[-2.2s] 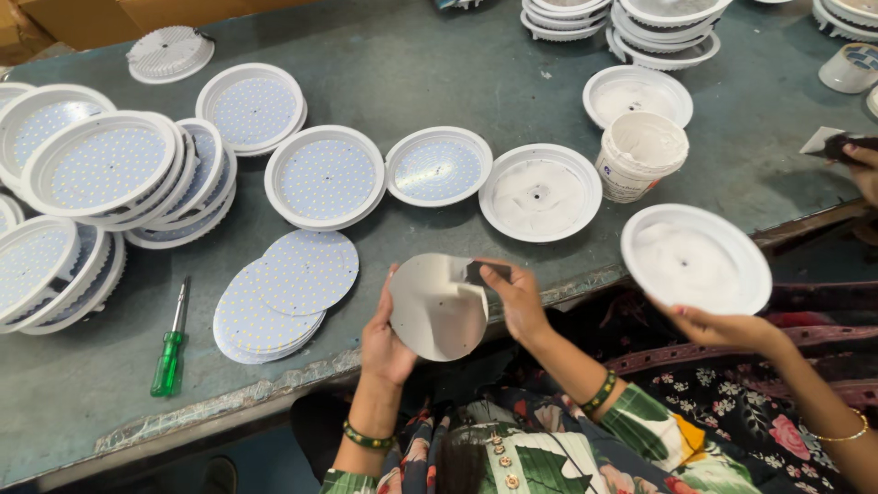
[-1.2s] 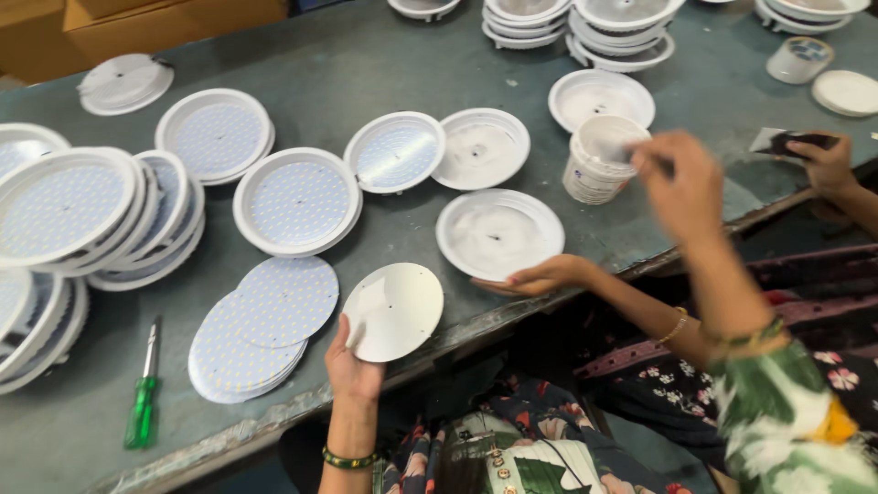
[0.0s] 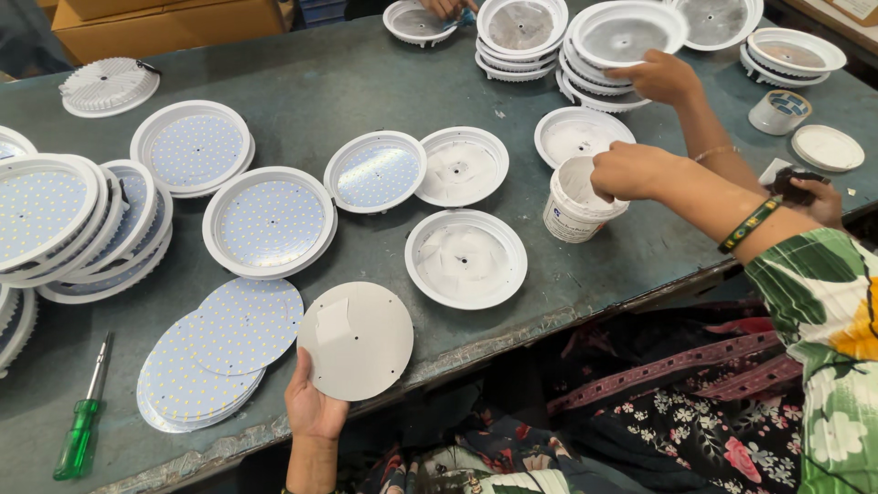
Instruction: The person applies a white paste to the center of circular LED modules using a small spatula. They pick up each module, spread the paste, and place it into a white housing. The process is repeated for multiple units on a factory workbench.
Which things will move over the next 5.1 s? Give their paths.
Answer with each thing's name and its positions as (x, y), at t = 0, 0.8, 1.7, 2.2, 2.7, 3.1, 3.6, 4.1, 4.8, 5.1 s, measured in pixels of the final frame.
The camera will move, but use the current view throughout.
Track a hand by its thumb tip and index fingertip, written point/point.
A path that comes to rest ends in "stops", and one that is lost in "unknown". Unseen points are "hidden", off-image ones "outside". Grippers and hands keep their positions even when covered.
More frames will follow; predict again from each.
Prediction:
round LED module with metal back: (355, 340) (411, 336) (375, 372) (371, 375) (379, 376) (376, 378) (383, 378) (375, 363) (384, 360) (387, 360)
small flat spatula: hidden (502, 251) (397, 323) (368, 364) (372, 321) (377, 354) (401, 331) (416, 363) (387, 321) (413, 342)
left hand: (299, 350)/(322, 326) (357, 351)/(389, 326) (319, 378)/(349, 348) (329, 375)/(350, 339) (341, 373)/(363, 337) (332, 372)/(357, 338) (336, 372)/(361, 337) (335, 366)/(355, 329) (337, 361)/(363, 327) (342, 361)/(368, 328)
right hand: (622, 192)/(613, 195) (516, 260)/(505, 244) (427, 337)/(405, 325) (407, 363)/(377, 352) (397, 330)/(377, 317) (409, 352)/(379, 344) (436, 336)/(409, 334) (442, 375)/(426, 367) (423, 323)/(396, 326) (449, 346)/(421, 346)

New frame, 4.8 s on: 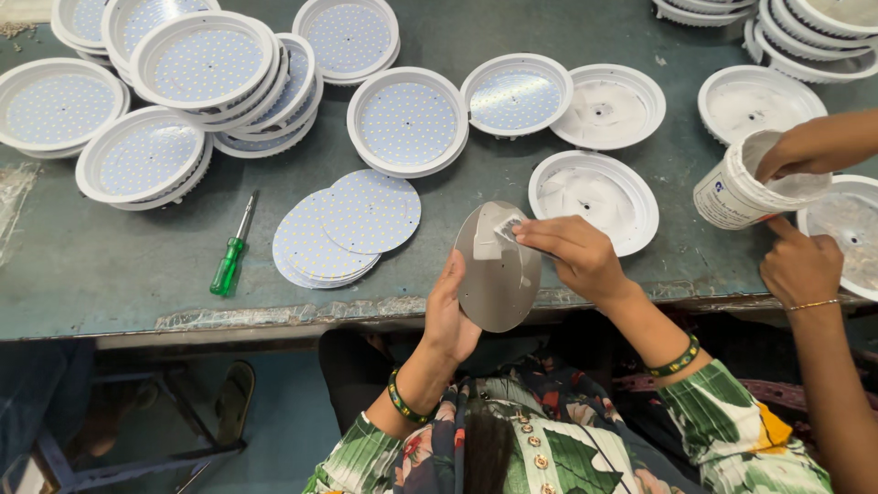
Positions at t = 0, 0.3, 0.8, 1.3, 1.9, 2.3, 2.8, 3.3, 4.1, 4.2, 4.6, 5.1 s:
round LED module with metal back: (497, 266) (498, 268) (486, 255) (485, 263) (476, 264) (469, 263) (481, 267) (483, 271) (464, 274) (469, 275) (464, 277) (461, 276)
small flat spatula: (512, 229) (526, 259) (512, 292) (538, 258) (529, 253) (511, 277) (498, 236) (499, 254) (486, 306) (476, 262) (443, 244) (453, 298)
left hand: (456, 254)/(483, 232) (459, 256)/(486, 235) (454, 252)/(468, 223) (434, 251)/(468, 233) (421, 253)/(460, 236) (421, 254)/(451, 231) (435, 257)/(463, 235) (442, 255)/(468, 232) (424, 258)/(448, 237) (430, 260)/(453, 239) (423, 254)/(462, 239) (420, 257)/(450, 240)
right hand: (545, 241)/(522, 235) (559, 272)/(534, 263) (532, 311)/(520, 294) (566, 283)/(548, 267) (561, 269)/(547, 255) (547, 290)/(526, 278) (532, 251)/(516, 239) (535, 256)/(513, 253) (507, 312)/(493, 296) (497, 275)/(486, 261) (466, 258)/(453, 244) (484, 307)/(465, 297)

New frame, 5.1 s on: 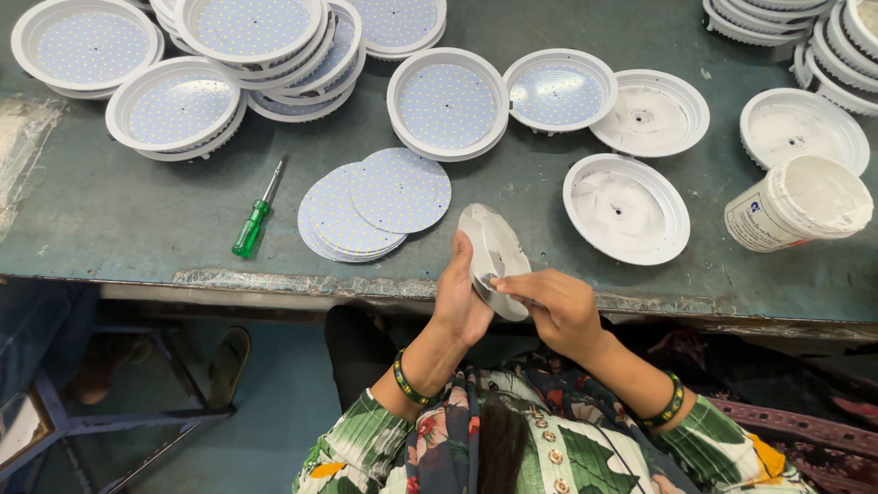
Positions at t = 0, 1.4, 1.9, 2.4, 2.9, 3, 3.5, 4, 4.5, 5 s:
round LED module with metal back: (495, 261) (486, 247) (550, 193) (618, 210) (612, 209) (603, 215) (552, 95) (534, 75) stops
small flat spatula: (490, 281) (516, 303) (674, 306) (738, 334) outside (876, 160) (859, 182) (866, 204) (855, 135) (616, 164)
round white housing: (626, 209) (626, 209) (626, 209) (626, 209) (620, 205) (611, 211) (557, 92) (535, 74) (532, 81) (532, 81)
round LED module with metal back: (401, 191) (401, 191) (401, 191) (401, 191) (401, 191) (401, 191) (401, 191) (401, 191) (401, 191) (366, 185)
left hand: (457, 237)/(487, 224) (447, 229)/(459, 201) (514, 153)/(552, 149) (639, 246)/(649, 230) (594, 247)/(617, 239) (585, 246)/(610, 242) (559, 136)/(575, 128) (544, 106)/(567, 84) (421, 179)/(396, 133) (347, 171)/(325, 154)
right hand: (519, 294)/(503, 281) (541, 321)/(527, 308) (677, 313)/(681, 300) (750, 341)/(748, 330) outside outside (871, 172)/(875, 169) (877, 185)/(873, 193) (872, 145)/(864, 129) (644, 167)/(638, 165)

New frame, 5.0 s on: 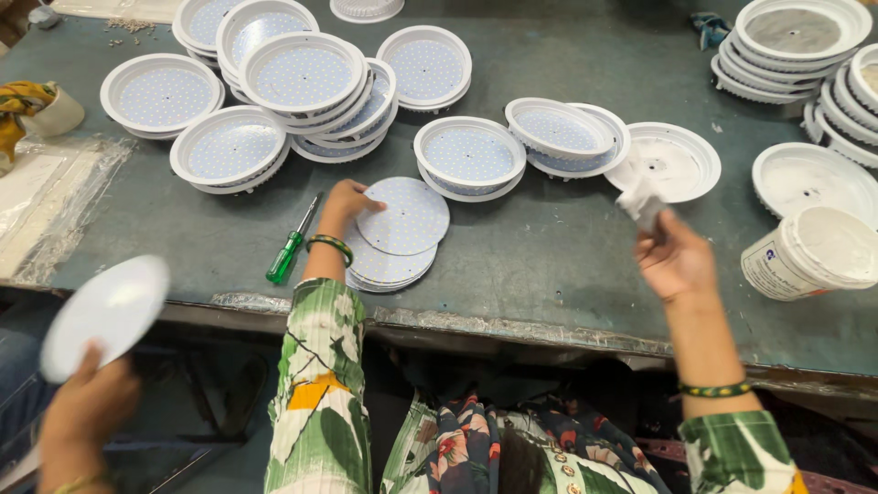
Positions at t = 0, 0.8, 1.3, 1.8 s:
small flat spatula: (645, 210) (598, 241) (571, 244) (569, 257)
round LED module with metal back: (402, 215) (367, 240) (356, 263) (484, 293)
left hand: (386, 202)/(367, 185) (334, 260)/(341, 252) (311, 270)/(318, 262) (433, 291)/(457, 276)
right hand: (673, 215)/(667, 212) (615, 250)/(610, 244) (587, 252)/(582, 247) (584, 265)/(576, 251)

